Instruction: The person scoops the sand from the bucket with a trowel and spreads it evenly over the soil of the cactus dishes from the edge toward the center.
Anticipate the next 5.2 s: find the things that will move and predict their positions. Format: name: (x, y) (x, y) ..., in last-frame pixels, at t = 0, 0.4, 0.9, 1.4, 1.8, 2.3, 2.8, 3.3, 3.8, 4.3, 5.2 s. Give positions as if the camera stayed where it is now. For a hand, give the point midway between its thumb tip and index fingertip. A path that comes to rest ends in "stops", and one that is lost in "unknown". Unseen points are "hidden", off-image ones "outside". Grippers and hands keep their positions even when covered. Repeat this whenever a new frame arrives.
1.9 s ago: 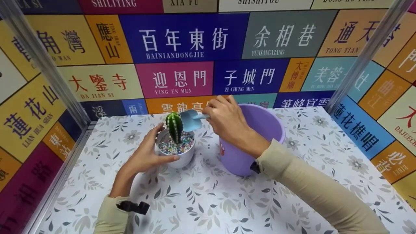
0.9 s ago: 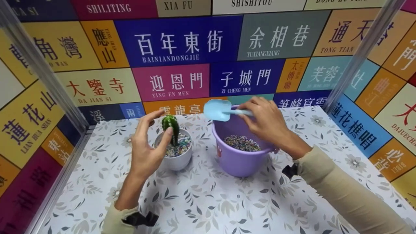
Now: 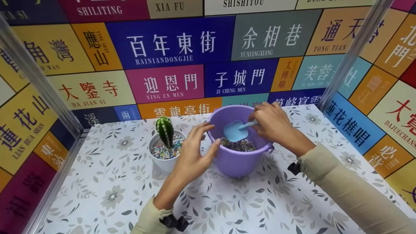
light blue trowel: (239, 129) (238, 131) (239, 139) (237, 144) (233, 143) (232, 138) (234, 132) (234, 128) (227, 123) (211, 125) (196, 126)
left hand: (221, 129) (218, 126) (218, 127) (218, 126) (218, 126) (217, 126) (218, 126) (216, 124) (191, 115) (172, 115) (171, 140)
right hand: (254, 122) (252, 120) (252, 129) (253, 136) (247, 137) (248, 133) (252, 127) (254, 125) (247, 121) (232, 121) (213, 122)

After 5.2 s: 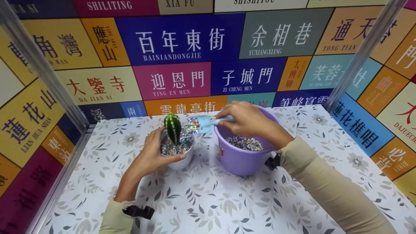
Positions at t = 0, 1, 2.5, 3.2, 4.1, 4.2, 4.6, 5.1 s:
light blue trowel: (204, 124) (199, 125) (197, 124) (198, 124) (197, 124) (196, 124) (193, 126) (192, 126)
right hand: (221, 120) (215, 120) (215, 118) (215, 117) (214, 118) (214, 118) (210, 119) (208, 119)

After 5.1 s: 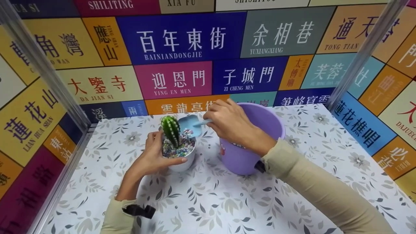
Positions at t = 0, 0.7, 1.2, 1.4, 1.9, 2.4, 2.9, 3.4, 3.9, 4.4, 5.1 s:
light blue trowel: (194, 125) (195, 122) (195, 121) (195, 121) (195, 121) (193, 121) (192, 119) (189, 119) (197, 114) (212, 111) (243, 115)
left hand: (179, 139) (176, 141) (179, 141) (179, 141) (177, 141) (176, 141) (175, 140) (175, 140) (175, 140) (161, 122) (209, 130)
right hand: (209, 118) (213, 116) (211, 115) (211, 115) (212, 115) (210, 115) (209, 114) (207, 114) (215, 108) (231, 110) (263, 116)

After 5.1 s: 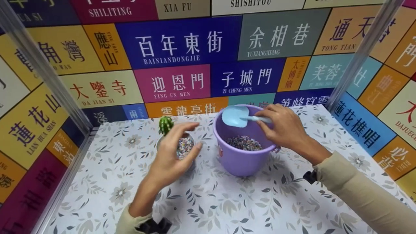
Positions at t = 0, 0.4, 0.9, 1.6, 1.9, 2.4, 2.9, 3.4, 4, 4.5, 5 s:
light blue trowel: (240, 117) (243, 126) (244, 133) (241, 142) (241, 142) (235, 138) (239, 132) (237, 125) (224, 123) (210, 122) (202, 123)
left hand: (205, 131) (227, 134) (228, 129) (228, 130) (228, 130) (228, 130) (227, 130) (206, 120) (171, 123) (175, 135) (176, 141)
right hand: (260, 117) (260, 122) (258, 126) (259, 136) (255, 135) (252, 133) (258, 129) (259, 123) (244, 121) (228, 118) (219, 119)

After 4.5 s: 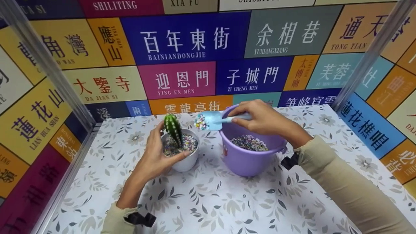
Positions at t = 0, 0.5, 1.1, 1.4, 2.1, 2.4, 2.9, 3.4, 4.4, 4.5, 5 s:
light blue trowel: (215, 121) (207, 122) (205, 123) (206, 124) (208, 126) (208, 127) (209, 127) (210, 127) stops
right hand: (234, 117) (225, 118) (223, 117) (225, 119) (225, 121) (225, 121) (227, 122) (229, 124) stops

